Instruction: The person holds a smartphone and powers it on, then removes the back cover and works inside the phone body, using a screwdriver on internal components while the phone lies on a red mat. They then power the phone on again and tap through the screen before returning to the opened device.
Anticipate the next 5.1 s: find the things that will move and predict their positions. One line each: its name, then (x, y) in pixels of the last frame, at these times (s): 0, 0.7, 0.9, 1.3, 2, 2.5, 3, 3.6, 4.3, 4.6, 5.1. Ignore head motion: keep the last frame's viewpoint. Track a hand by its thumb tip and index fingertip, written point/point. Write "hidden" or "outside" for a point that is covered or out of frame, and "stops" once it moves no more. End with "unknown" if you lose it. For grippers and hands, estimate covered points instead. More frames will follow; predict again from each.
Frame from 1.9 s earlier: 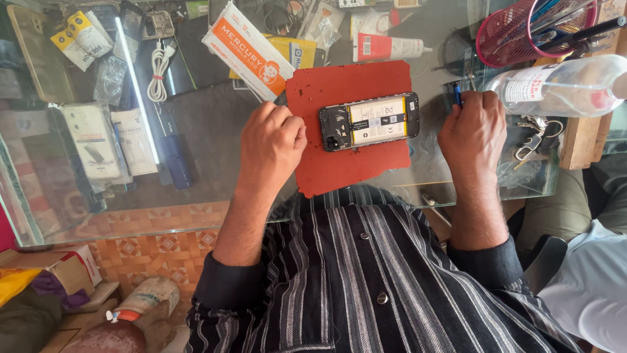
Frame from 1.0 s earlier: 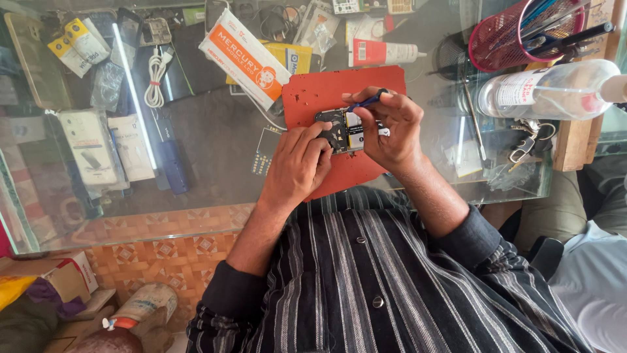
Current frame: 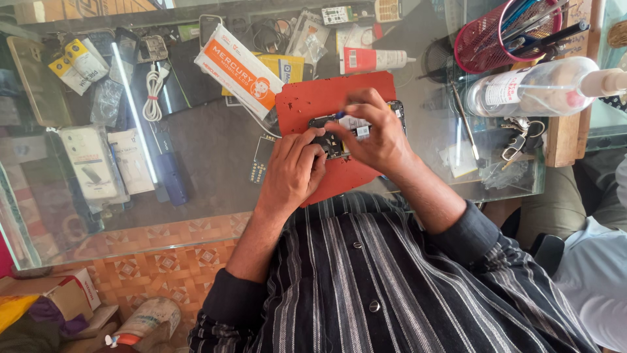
small blue screwdriver: (339, 116) (336, 117) (340, 115) (352, 129) (346, 130) (346, 129) (339, 129) (331, 126) (322, 128) stops
left hand: (321, 157)/(317, 153) (320, 156)/(317, 151) (320, 158)/(317, 153) (320, 156)/(315, 154) (320, 157)/(315, 154) (319, 157)/(315, 153) (319, 156)/(314, 154) (314, 158)/(309, 158) (315, 158)/(308, 157) (314, 158)/(309, 158) (295, 145)/(283, 146)
right hand: (333, 120)/(353, 102) (337, 124)/(347, 110) (339, 121)/(351, 110) (354, 133)/(370, 124) (336, 135)/(360, 120) (334, 134)/(360, 123) (342, 133)/(351, 125) (332, 133)/(346, 124) (315, 135)/(327, 126) (315, 135)/(327, 121) (313, 131)/(327, 118)

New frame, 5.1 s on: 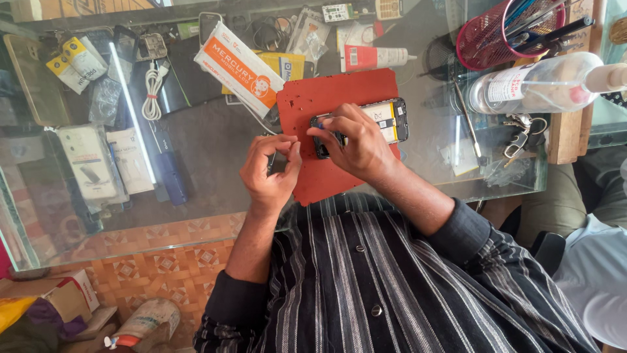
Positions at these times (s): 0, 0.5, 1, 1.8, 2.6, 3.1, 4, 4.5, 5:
small blue screwdriver: (322, 123) (319, 124) (336, 140) (323, 139) (320, 138) (353, 131) (414, 130) (370, 167) (364, 168)
left hand: (297, 144)/(284, 145) (301, 144)/(286, 144) (312, 146)/(303, 144) (314, 147)/(302, 144) (297, 141)/(277, 136) (315, 155)/(286, 143) (327, 160)/(302, 148) (340, 167)/(317, 152) (338, 166)/(313, 149)
right hand: (315, 130)/(329, 116) (320, 130)/(327, 113) (337, 145)/(351, 135) (320, 149)/(332, 134) (316, 146)/(323, 135) (340, 140)/(374, 127) (399, 140)/(441, 123) (357, 175)/(395, 170) (356, 175)/(385, 172)

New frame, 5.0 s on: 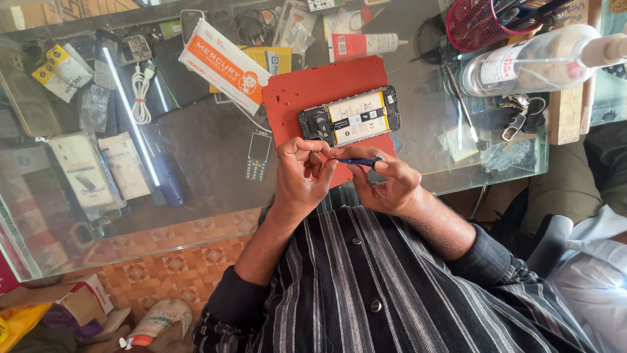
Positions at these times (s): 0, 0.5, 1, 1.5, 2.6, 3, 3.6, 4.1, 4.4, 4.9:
black smartphone with back cover removed: (350, 119) (350, 119) (350, 119) (350, 119) (350, 119) (350, 119) (350, 119) (350, 122) (351, 133) (353, 106)
small blue screwdriver: (357, 161) (358, 162) (343, 146) (343, 146) (338, 146) (333, 142) (433, 78) (440, 90) stops
left hand: (333, 159)/(306, 143) (333, 160)/(306, 144) (328, 153)/(309, 136) (323, 154)/(311, 137) (288, 103)/(283, 104) (292, 111)/(285, 109) (300, 128)/(291, 127) (293, 124)/(286, 127) (271, 118)/(270, 117) (281, 93)/(290, 86)
right hand: (350, 167)/(377, 163) (349, 167)/(377, 166) (347, 154)/(351, 145) (342, 154)/(351, 144) (328, 153)/(347, 141) (336, 157)/(347, 143) (439, 102)/(440, 89) (363, 150)/(346, 98) (357, 162)/(351, 111) (386, 115)/(349, 86)

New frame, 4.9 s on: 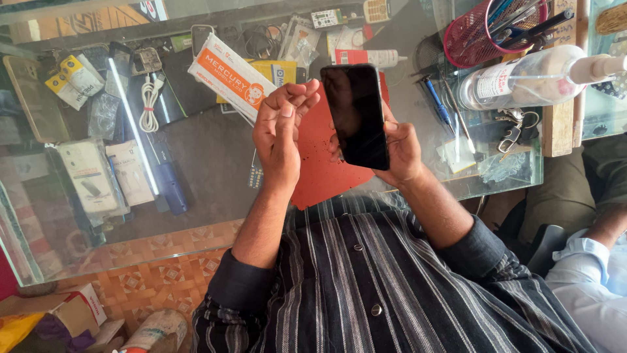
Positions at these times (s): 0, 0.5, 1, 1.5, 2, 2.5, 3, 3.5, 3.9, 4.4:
black smartphone with back cover removed: (356, 117) (334, 136) (339, 135) (340, 132) (341, 124) (341, 124) (340, 127) (337, 128) (344, 143) (347, 140)
left hand: (287, 103)/(295, 98) (301, 82)/(309, 76) (313, 82)/(314, 81) (315, 78)/(317, 79) (310, 70)/(316, 71) (319, 74)/(319, 76) (314, 82)/(313, 82) (305, 87)/(307, 87) (261, 118)/(258, 118) (287, 156)/(266, 149)
right hand: (388, 127)/(351, 98) (354, 150)/(339, 127) (358, 137)/(356, 138) (360, 134)/(360, 135) (365, 121)/(364, 124) (366, 120)/(365, 125) (364, 124)/(365, 127) (346, 153)/(349, 127) (368, 149)/(349, 136) (370, 161)/(349, 137)

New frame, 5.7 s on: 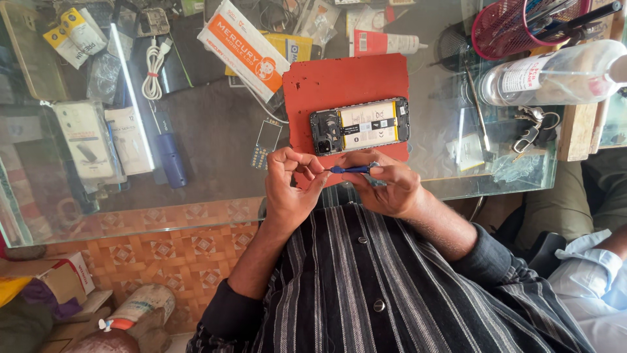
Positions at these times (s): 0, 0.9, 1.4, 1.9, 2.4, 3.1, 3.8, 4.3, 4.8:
small blue screwdriver: (351, 170) (328, 168) (327, 153) (322, 155) (323, 153) (318, 161) (319, 159) (406, 123) (404, 127)
left hand: (327, 171)/(299, 155) (320, 166)/(295, 150) (310, 165)/(295, 149) (312, 163)/(293, 147) (324, 156)/(297, 121) (327, 154)/(294, 119) (297, 122)/(294, 105) (312, 83)/(309, 89) (307, 109)/(297, 106)
right hand: (347, 175)/(375, 168) (338, 175)/(336, 167) (339, 160)/(332, 151) (325, 169)/(326, 164) (312, 166)/(328, 151) (325, 165)/(317, 166) (325, 171)/(320, 167) (386, 130)/(433, 122) (384, 133)/(433, 126)

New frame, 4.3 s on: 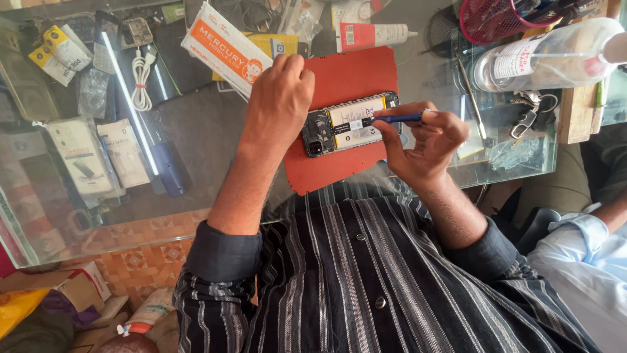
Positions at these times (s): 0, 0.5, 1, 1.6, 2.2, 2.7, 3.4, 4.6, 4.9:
small blue screwdriver: (397, 119) (395, 123) (358, 148) (331, 140) (323, 136) (321, 134) (339, 129) (332, 133) (338, 122)
left hand: (301, 82)/(298, 89) (298, 109)/(287, 108) (325, 149)/(295, 145) (311, 147)/(293, 139) (289, 131)/(281, 123) (294, 77)/(289, 75) (286, 94)/(279, 92) (314, 130)/(291, 118) (312, 127)/(282, 118)
right hand: (379, 125)/(425, 115) (377, 129)/(424, 119) (344, 156)/(387, 149) (334, 146)/(339, 140) (328, 148)/(340, 135) (321, 149)/(335, 130) (329, 135)/(356, 120) (329, 138)/(344, 131) (334, 131)/(361, 120)

